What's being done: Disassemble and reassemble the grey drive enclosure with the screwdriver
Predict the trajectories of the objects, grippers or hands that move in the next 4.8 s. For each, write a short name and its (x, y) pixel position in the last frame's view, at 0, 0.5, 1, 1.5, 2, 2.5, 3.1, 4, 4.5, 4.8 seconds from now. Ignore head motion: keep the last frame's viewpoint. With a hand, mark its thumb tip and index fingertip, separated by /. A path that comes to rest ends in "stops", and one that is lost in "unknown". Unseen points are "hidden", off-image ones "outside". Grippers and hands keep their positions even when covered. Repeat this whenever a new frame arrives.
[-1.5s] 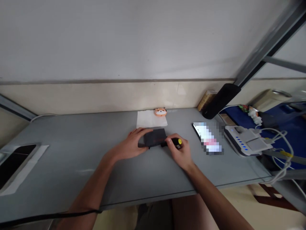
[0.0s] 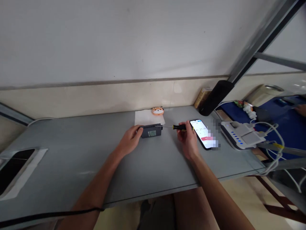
black and yellow screwdriver: (177, 127) (169, 129) (170, 128) (171, 127) (172, 108) (187, 113) (180, 117) (183, 114) (177, 114) (177, 113)
left hand: (143, 127)/(145, 131) (146, 129)/(147, 126) (137, 122)/(139, 123) (140, 121)/(142, 121) (141, 127)/(143, 121) (146, 129)/(147, 126) (150, 134)/(152, 128) (146, 125)/(150, 131) (152, 128)/(155, 123) (153, 128)/(156, 124)
right hand: (187, 119)/(179, 126) (181, 121)/(171, 126) (182, 121)/(172, 126) (184, 119)/(173, 125) (184, 97)/(175, 107) (196, 97)/(187, 109) (180, 107)/(179, 119) (195, 100)/(186, 110) (188, 99)/(179, 110) (188, 99)/(178, 110)

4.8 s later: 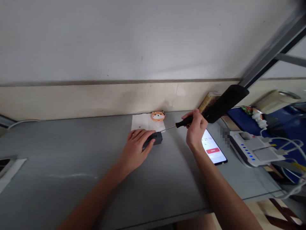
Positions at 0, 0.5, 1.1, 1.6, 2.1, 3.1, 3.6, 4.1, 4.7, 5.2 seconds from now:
black and yellow screwdriver: (181, 124) (181, 124) (182, 123) (180, 124) (181, 124) (161, 129) stops
left hand: (152, 139)/(155, 134) (155, 137)/(156, 134) (154, 138)/(156, 135) (157, 138)/(158, 134) (158, 137)/(157, 133) (132, 129)/(136, 127) (136, 138)/(142, 136) (137, 138)/(141, 137) (137, 138)/(141, 138) (141, 136)/(142, 137)
right hand: (196, 108)/(182, 120) (196, 108)/(182, 120) (196, 107)/(183, 120) (195, 107)/(182, 120) (197, 107)/(183, 121) (172, 113)/(164, 127) (174, 113)/(164, 125) (172, 114)/(163, 126) (171, 114)/(163, 126) (176, 112)/(165, 124)

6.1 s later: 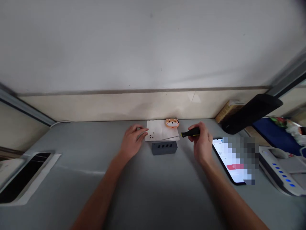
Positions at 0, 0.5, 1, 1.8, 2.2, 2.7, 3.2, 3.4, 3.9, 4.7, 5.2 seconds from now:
black and yellow screwdriver: (186, 134) (202, 134) (187, 147) (190, 149) (172, 155) (183, 149) (193, 146) (187, 146) (179, 148) (169, 143) (174, 138)
grey drive enclosure body: (164, 148) (166, 149) (165, 153) (165, 153) (163, 154) (160, 152) (160, 153) (158, 153) (160, 154) (161, 153) (162, 156)
grey enclosure cover: (164, 149) (166, 151) (165, 152) (166, 151) (166, 156) (174, 155) (185, 153) stops
left hand: (145, 133)/(148, 132) (158, 152)/(161, 144) (157, 147)/(159, 146) (162, 162)/(164, 146) (162, 165)/(164, 142) (153, 163)/(157, 143) (148, 163)/(155, 143) (151, 164)/(159, 145) (161, 161)/(164, 149) (158, 152)/(161, 146) (162, 161)/(167, 154)
right hand: (201, 121)/(189, 131) (223, 123)/(209, 132) (186, 134)/(186, 149) (192, 134)/(191, 150) (170, 146)/(170, 157) (185, 135)/(181, 149) (194, 133)/(191, 146) (191, 133)/(186, 145) (182, 138)/(179, 149) (170, 134)/(166, 133) (181, 123)/(175, 128)

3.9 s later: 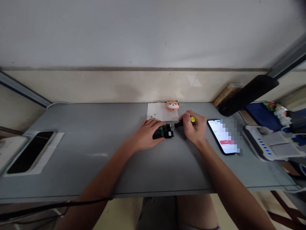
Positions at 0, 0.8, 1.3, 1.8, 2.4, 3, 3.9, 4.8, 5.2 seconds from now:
black and yellow screwdriver: (182, 123) (174, 116) (178, 113) (178, 114) (178, 115) (180, 114) (181, 116) (180, 116) (180, 112)
left hand: (163, 137)/(166, 126) (161, 129)/(164, 124) (164, 137)/(168, 131) stops
right hand: (186, 113)/(181, 124) (176, 107)/(171, 108) (185, 98)/(179, 104) (187, 95)/(179, 107) (190, 93)/(180, 107) (189, 95)/(181, 105) (193, 97)/(186, 107) (186, 98)/(185, 108) (188, 96)/(181, 105)

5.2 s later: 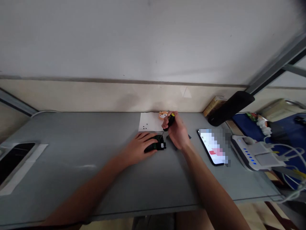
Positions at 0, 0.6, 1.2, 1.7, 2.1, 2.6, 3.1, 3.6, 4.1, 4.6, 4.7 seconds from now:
right hand: (175, 110)/(169, 118) (178, 108)/(170, 118) (177, 109)/(171, 118) (177, 111)/(174, 122) (185, 109)/(173, 121) (178, 112)/(171, 121) (176, 113)/(173, 121) (179, 110)/(174, 121) stops

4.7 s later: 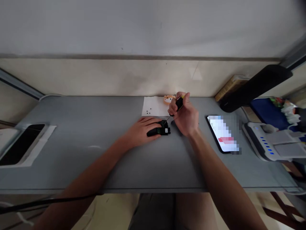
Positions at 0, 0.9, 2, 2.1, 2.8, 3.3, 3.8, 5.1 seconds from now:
black and yellow screwdriver: (175, 109) (175, 109) (172, 109) (173, 109) (171, 111) (172, 111) (162, 115) (207, 102)
left hand: (160, 134)/(163, 129) (160, 134)/(162, 128) (160, 134)/(163, 125) (160, 134)/(163, 125) (160, 135)/(161, 128) (159, 134)/(161, 127) (146, 123)/(153, 125) (168, 110)/(166, 113)
right hand: (188, 87)/(178, 101) (193, 85)/(175, 105) (183, 90)/(173, 108) (184, 89)/(173, 108) (180, 91)/(170, 109) (191, 87)/(173, 108) (170, 97)/(162, 113) (225, 90)/(220, 94)

